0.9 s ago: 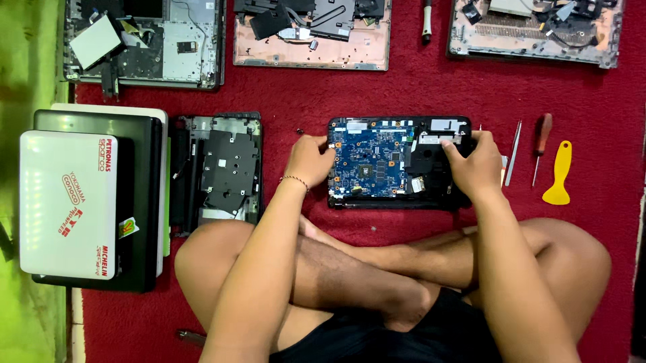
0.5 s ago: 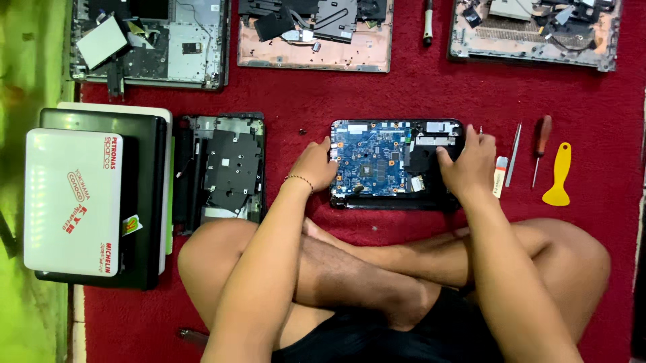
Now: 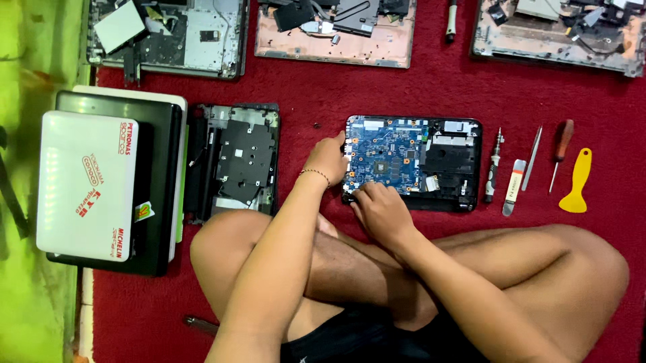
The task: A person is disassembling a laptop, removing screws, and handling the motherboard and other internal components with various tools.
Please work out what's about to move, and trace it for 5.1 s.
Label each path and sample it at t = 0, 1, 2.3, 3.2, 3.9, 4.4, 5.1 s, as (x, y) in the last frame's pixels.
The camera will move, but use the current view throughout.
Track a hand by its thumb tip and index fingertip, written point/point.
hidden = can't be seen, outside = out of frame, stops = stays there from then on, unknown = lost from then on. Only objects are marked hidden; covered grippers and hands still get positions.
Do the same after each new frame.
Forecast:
blue laptop motherboard: (384, 155) (383, 155) (405, 155) (512, 263) (412, 138) (430, 135) (445, 136)
metal tweezers: (531, 158) (531, 158) (531, 158) (531, 158) (526, 161) (567, 128) (460, 206)
left hand: (344, 158)/(342, 133) (342, 154)/(345, 142) (358, 135)/(405, 139) (457, 257)/(471, 242) (386, 132)/(390, 112) (391, 149)/(400, 126) (394, 148)/(414, 132)
right hand: (352, 203)/(354, 193) (409, 167)/(427, 150) (414, 197)/(409, 200) (609, 268)/outside (528, 149)/(537, 132) (568, 120)/(566, 108) (431, 178)/(444, 179)

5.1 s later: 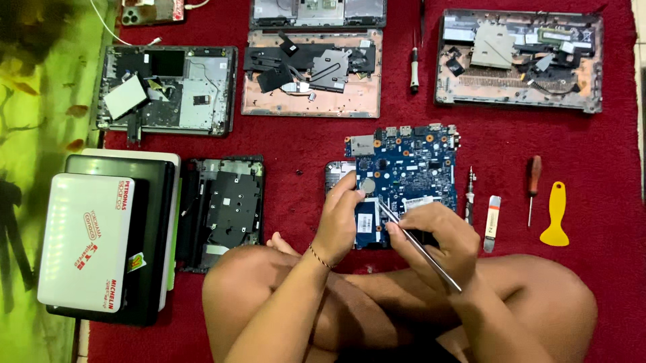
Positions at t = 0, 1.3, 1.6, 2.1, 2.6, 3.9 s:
blue laptop motherboard: (404, 182) (389, 156) (390, 156) (386, 152) (384, 157) (375, 151)
metal tweezers: (420, 247) (442, 258) (441, 253) (451, 245) (438, 246) (430, 242)
left hand: (359, 195)/(376, 179) (377, 208)/(362, 170) (379, 211)/(361, 173) (388, 207)/(365, 173) (377, 196)/(362, 168) (372, 196)/(358, 163)
right hand: (388, 222)/(400, 223) (410, 234)/(420, 239) (407, 233)/(415, 238) (415, 225)/(425, 228) (403, 218)/(410, 225) (399, 213)/(405, 219)

